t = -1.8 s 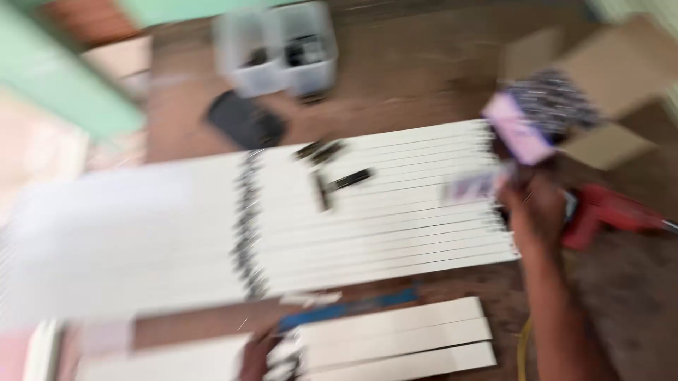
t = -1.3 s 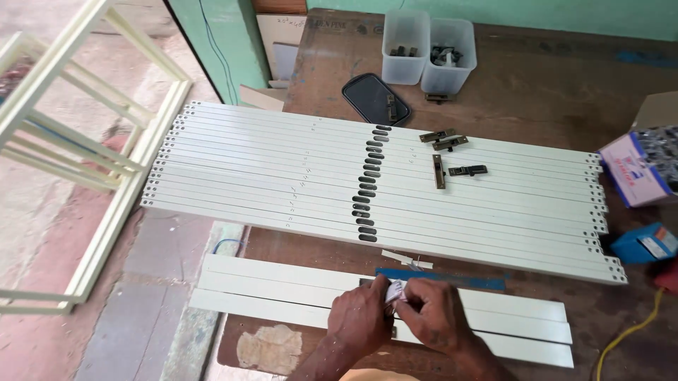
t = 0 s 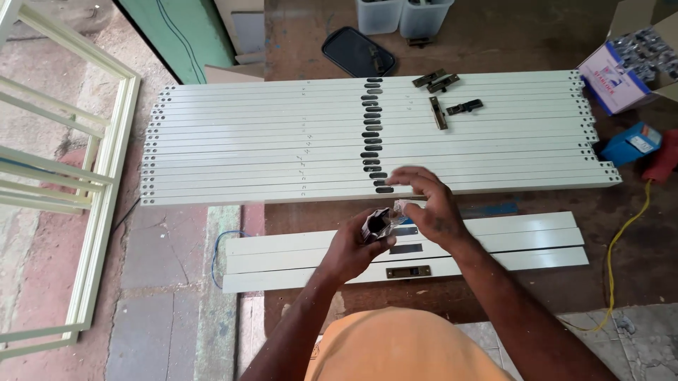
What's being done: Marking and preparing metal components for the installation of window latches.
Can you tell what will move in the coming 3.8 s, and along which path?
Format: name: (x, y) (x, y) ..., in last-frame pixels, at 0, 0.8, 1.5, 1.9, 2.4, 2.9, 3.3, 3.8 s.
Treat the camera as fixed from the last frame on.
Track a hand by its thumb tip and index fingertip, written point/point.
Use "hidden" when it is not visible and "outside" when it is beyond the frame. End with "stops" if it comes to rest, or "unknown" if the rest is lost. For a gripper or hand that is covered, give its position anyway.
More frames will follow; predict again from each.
clear plastic latch packet: (376, 224) (375, 214) (386, 207) (329, 214) (331, 227) stops
torn scrap of plastic wrapper: (400, 208) (406, 189) stops
bronze window latch: hidden hidden (406, 192) (417, 228) (405, 219) (408, 213) (411, 218) (412, 224)
left hand: (392, 238)/(388, 219) (392, 222)/(384, 214) (397, 221)/(391, 207) (349, 220)/(343, 220) (350, 232)/(343, 231) stops
right hand: (405, 209)/(393, 184) outside (419, 188)/(419, 179) (436, 228)/(433, 222) (423, 217)/(420, 212) (427, 216)/(424, 214) (429, 219)/(426, 217) (430, 226)/(427, 224)

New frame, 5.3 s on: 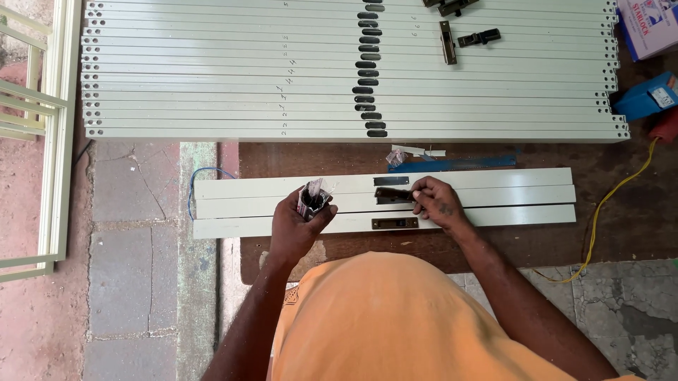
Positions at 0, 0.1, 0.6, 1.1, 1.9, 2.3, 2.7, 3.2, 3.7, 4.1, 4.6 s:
clear plastic latch packet: (314, 199) (313, 199) (314, 201) (316, 204) (320, 209) (283, 208) (280, 215) (298, 237) (302, 258) (306, 273) (307, 290)
bronze window latch: (395, 195) (391, 200) (415, 174) (442, 163) (355, 215) (328, 207) (326, 210) (345, 224) (345, 236) (347, 246) (345, 264)
bronze window latch: (395, 223) (395, 223) (395, 223) (395, 223) (394, 227) (393, 228) (394, 226) (391, 226) (427, 150) stops
left hand: (334, 208)/(325, 203) (334, 208)/(326, 203) (335, 209)/(327, 203) (335, 212)/(327, 210) (338, 213)/(332, 213) (306, 211)/(302, 211) (304, 217)/(298, 213) (322, 232)/(316, 230) (324, 250)/(318, 248) (327, 265)/(321, 263) (326, 282)/(321, 280)
right hand: (417, 190)/(415, 189) (411, 196)/(411, 196) (432, 184)/(431, 183) (456, 176)/(456, 172) (379, 214)/(375, 209) (404, 226)/(404, 212) (401, 234)/(403, 222) (397, 228)/(401, 221) (430, 159)/(432, 152) (390, 197)/(390, 189) (397, 191)/(397, 186)

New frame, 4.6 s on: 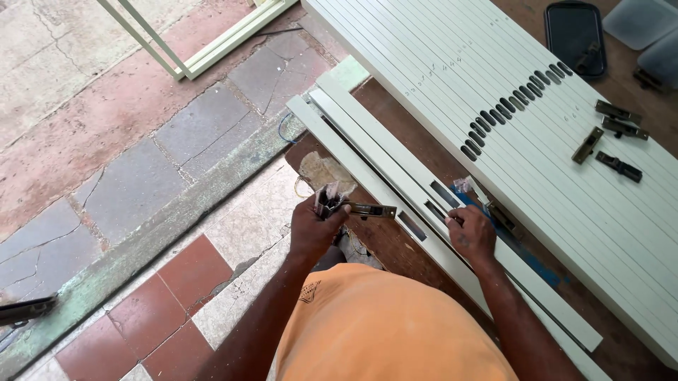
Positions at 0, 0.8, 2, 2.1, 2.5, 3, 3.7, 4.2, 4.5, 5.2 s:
clear plastic latch packet: (331, 200) (330, 204) (336, 201) (335, 206) (348, 196) (341, 191) (335, 191) (328, 195) (308, 173) (281, 46)
bronze window latch: (372, 211) (372, 214) (376, 214) (375, 215) (388, 212) (382, 205) (378, 205) (370, 211) (356, 188) (338, 76)
white slotted metal bar: (411, 225) (414, 228) (422, 219) (422, 219) (422, 219) (419, 221) (419, 220) (420, 219) (454, 149) (447, 242)
white slotted metal bar: (436, 212) (427, 215) (431, 215) (431, 215) (431, 215) (427, 215) (426, 215) (429, 213) (469, 143) (443, 242)
white slotted metal bar: (444, 194) (444, 194) (451, 195) (452, 201) (449, 207) (441, 204) (436, 208) (441, 207) (487, 136) (438, 244)
left hand: (349, 207)/(345, 205) (349, 214)/(345, 214) (348, 213)/(343, 212) (350, 214)/(344, 212) (365, 205)/(360, 198) (362, 200)/(357, 196) (357, 202)/(353, 198) (349, 206)/(344, 199) (329, 182)/(325, 174) (307, 60)/(304, 54)
right hand: (448, 219)/(451, 218) (426, 227)/(435, 226) (452, 216)/(466, 198) (452, 217)/(465, 202) (456, 226)/(460, 212) (416, 243)/(448, 203) (417, 239)/(443, 204) (413, 225)/(436, 202) (437, 158)/(469, 134) (464, 232)/(455, 238)

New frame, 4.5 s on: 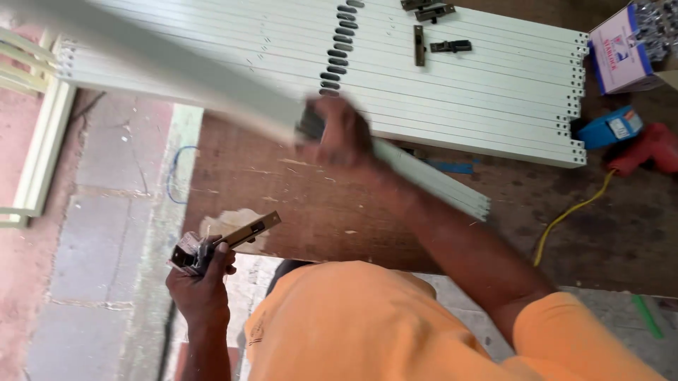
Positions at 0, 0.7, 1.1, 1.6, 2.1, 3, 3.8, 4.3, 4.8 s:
clear plastic latch packet: (193, 255) (40, 174) (78, 155) (90, 180) (188, 197) (224, 252) (304, 211) (324, 228) (327, 236)
bronze window latch: (250, 230) (137, 157) (172, 146) (175, 167) (251, 187) (278, 222) (352, 184) (362, 169) (352, 213)
white slotted metal bar: (305, 133) (366, 202) (367, 201) (364, 190) (344, 177) (349, 176) (338, 167) stops
white slotted metal bar: (310, 123) (361, 208) (359, 209) (354, 196) (336, 182) (340, 186) (340, 186) (340, 186) (333, 198)
white slotted metal bar: (316, 111) (359, 216) (355, 218) (351, 205) (334, 190) (340, 196) (340, 196) (335, 213) (331, 220)
left hand: (220, 247)/(211, 241) (84, 166)/(77, 160) (128, 154)/(126, 145) (132, 174)/(129, 166) (216, 195)/(213, 189) (252, 240)/(247, 237) (316, 214)/(300, 197) (322, 246)/(313, 208) (324, 256)/(319, 221)
right hand: (296, 152)/(308, 111) (371, 185)/(371, 192) (362, 196)/(369, 208) (376, 215)/(389, 184) (356, 206)/(354, 171) (361, 168)/(360, 165) (358, 197)/(351, 195) (370, 174)/(366, 176) (361, 208)/(356, 202)

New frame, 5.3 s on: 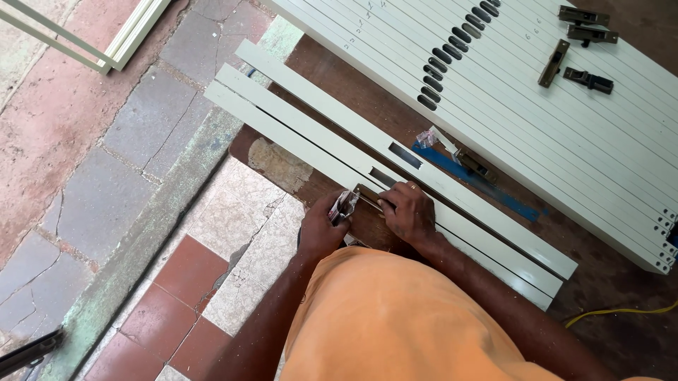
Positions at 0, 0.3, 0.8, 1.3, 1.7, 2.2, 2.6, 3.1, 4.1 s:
clear plastic latch packet: (343, 206) (345, 204) (358, 212) (349, 208) (334, 204) (340, 205) (341, 204) (353, 220) (325, 209)
bronze window latch: (474, 164) (474, 164) (474, 164) (465, 157) (442, 158) (377, 177) (376, 179) (378, 186) (378, 186)
left hand: (350, 220)/(347, 193) (349, 218)/(344, 185) (360, 225)/(362, 203) (351, 222)/(351, 208) (340, 217)/(338, 200) (351, 216)/(343, 194) (352, 216)/(345, 195) (354, 232)/(355, 215) (337, 221)/(331, 215)
right hand: (384, 202)/(385, 196) (379, 202)/(382, 196) (375, 211)/(376, 201) (441, 176)/(446, 162) (441, 170)/(448, 160) (384, 179)/(379, 172) (380, 179)/(381, 175) (367, 214)/(369, 206) (406, 165)/(409, 161)

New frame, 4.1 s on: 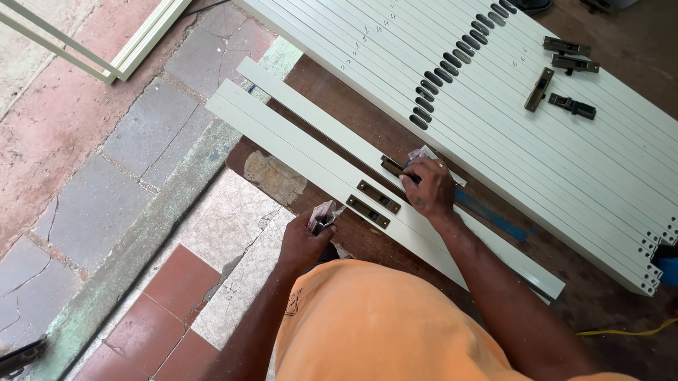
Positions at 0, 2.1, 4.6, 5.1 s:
clear plastic latch packet: (323, 217) (330, 188) hidden hidden
bronze window latch: (397, 169) (382, 191) (382, 191) hidden
bunch of four bronze latches: (563, 76) (563, 76) (563, 76) (536, 126)
left hand: (334, 229)/(329, 223) (313, 186)/(313, 174) unknown
right hand: (403, 178)/(407, 175) (522, 119)/(560, 99) (550, 71)/(582, 50) (493, 123)/(512, 99)

